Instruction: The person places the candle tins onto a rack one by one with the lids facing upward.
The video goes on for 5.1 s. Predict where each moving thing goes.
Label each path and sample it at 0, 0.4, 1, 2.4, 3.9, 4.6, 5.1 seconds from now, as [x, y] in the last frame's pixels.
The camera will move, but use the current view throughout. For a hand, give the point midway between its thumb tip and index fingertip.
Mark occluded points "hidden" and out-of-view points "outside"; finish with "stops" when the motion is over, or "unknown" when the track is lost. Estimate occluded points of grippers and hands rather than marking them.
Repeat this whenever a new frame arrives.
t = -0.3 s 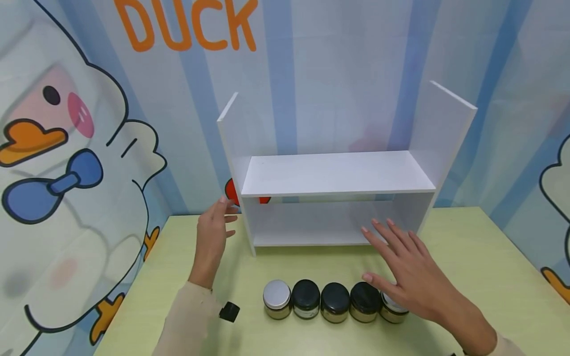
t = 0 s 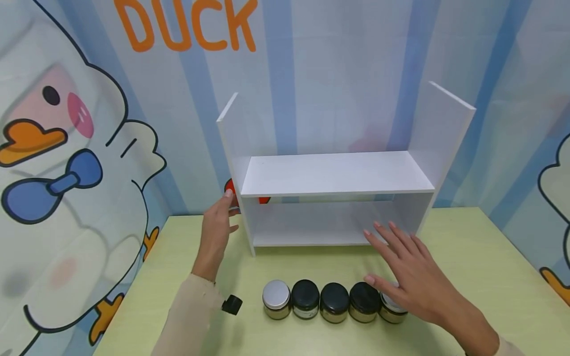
right hand: [359, 248] [367, 255] [370, 258] [367, 267] [372, 277] [377, 279] [380, 286]

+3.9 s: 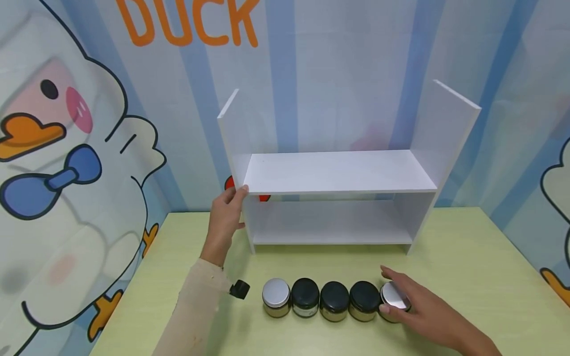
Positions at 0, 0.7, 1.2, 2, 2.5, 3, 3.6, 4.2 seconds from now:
right hand: [372, 276] [378, 279] [381, 285] [380, 286] [381, 287] [381, 287] [381, 286] [382, 280]

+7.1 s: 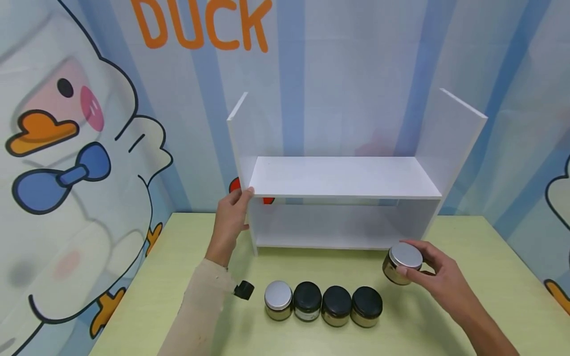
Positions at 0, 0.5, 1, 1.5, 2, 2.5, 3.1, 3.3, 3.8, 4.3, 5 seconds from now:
silver-lidded candle tin: [403, 263] [405, 255] [407, 248] [409, 240] [410, 231] [413, 221] [415, 209] [416, 205] [416, 196] [415, 189] [414, 185]
right hand: [390, 248] [393, 241] [394, 233] [397, 226] [398, 217] [402, 208] [404, 198] [404, 193] [405, 184] [403, 178] [402, 175]

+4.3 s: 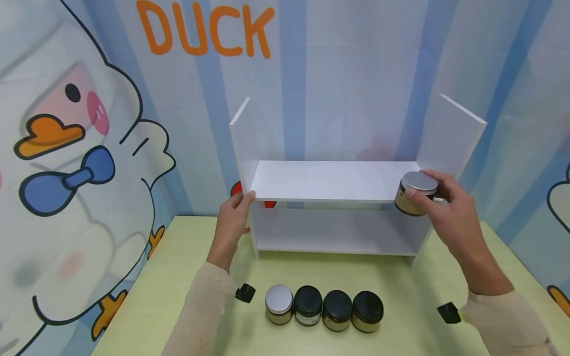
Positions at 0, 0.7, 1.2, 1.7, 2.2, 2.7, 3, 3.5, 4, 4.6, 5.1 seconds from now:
silver-lidded candle tin: [416, 193] [414, 190] [412, 188] [410, 186] [409, 185] [409, 184] [409, 184] [409, 183] [408, 183] [407, 180] [406, 178]
right hand: [404, 182] [403, 179] [400, 176] [396, 175] [394, 175] [389, 173] [388, 174] [387, 176] [387, 175] stops

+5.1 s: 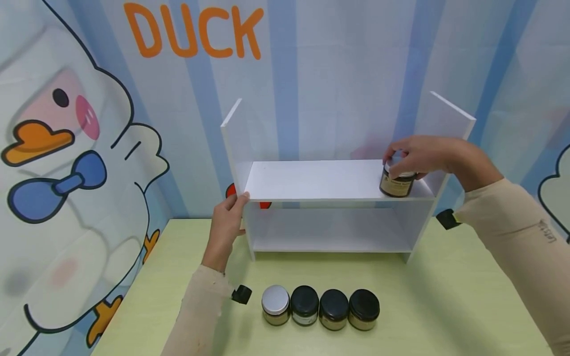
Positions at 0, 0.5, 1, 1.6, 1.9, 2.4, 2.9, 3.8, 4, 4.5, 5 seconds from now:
silver-lidded candle tin: [398, 176] [396, 174] [396, 171] [394, 170] [394, 169] [394, 167] stops
right hand: [376, 171] [375, 169] [374, 165] [380, 160] [379, 158] stops

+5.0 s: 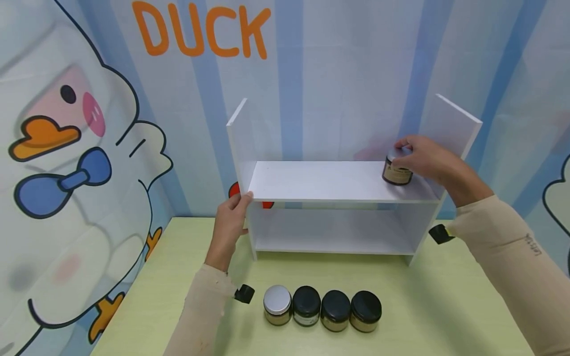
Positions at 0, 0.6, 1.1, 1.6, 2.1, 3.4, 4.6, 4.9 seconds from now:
right hand: [383, 157] [384, 151] [386, 147] [387, 148] [386, 155] [375, 195] [364, 238] [361, 248]

